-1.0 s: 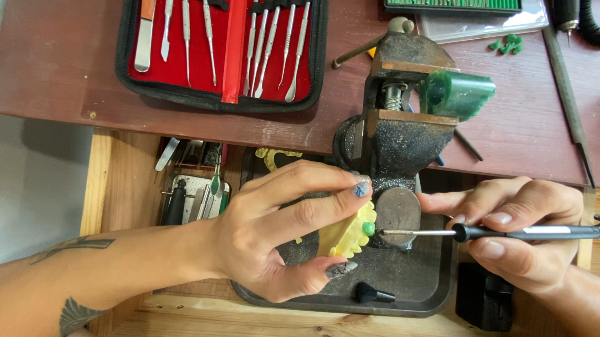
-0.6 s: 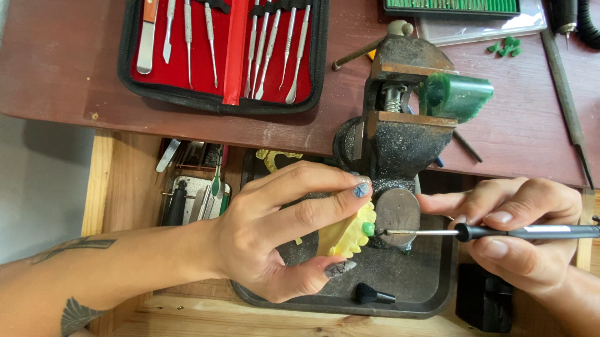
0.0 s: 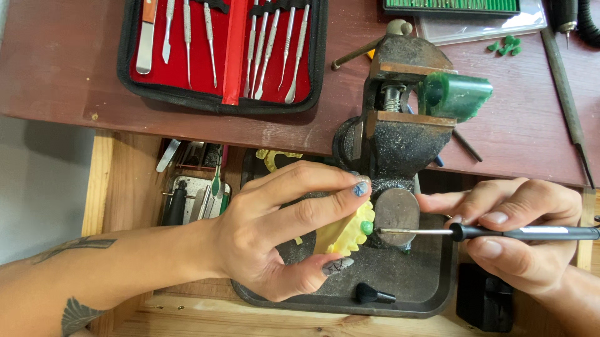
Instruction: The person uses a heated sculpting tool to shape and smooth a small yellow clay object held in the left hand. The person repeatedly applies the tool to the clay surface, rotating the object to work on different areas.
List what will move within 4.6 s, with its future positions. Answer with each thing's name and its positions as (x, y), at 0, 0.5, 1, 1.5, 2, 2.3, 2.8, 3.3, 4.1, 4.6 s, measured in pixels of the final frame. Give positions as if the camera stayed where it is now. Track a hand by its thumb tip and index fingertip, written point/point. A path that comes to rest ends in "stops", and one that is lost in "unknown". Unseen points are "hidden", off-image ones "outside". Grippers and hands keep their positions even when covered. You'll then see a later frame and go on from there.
yellow dental model with green wax: (345, 230) (345, 230) (344, 231) (345, 231) (344, 230) (344, 231) (359, 237) stops
black heated wax sculpting pen: (493, 232) (494, 231) (494, 228) (493, 231) (493, 230) (499, 228) (553, 179) (568, 144) (558, 142) (556, 142)
left hand: (326, 253)/(361, 197) (324, 253)/(360, 197) (321, 254)/(359, 196) (326, 249)/(360, 196) (326, 251)/(360, 197) (321, 257)/(359, 197) (356, 273)/(357, 222) (361, 272)/(362, 231) stops
right hand: (482, 246)/(497, 229) (481, 246)/(499, 228) (483, 237)/(496, 224) (484, 244)/(495, 229) (483, 240)/(494, 224) (488, 238)/(499, 222) (547, 188)/(549, 174) (555, 146)/(563, 134) (546, 149)/(558, 136) (541, 146)/(558, 135)

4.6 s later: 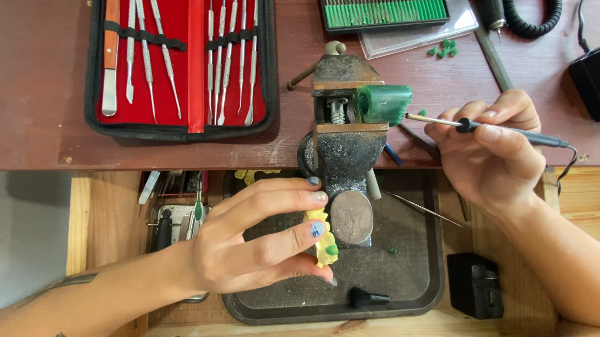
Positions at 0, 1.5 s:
black heated wax sculpting pen: (490, 130) (448, 233)
right hand: (479, 135)/(490, 124) (444, 244)/(451, 229)

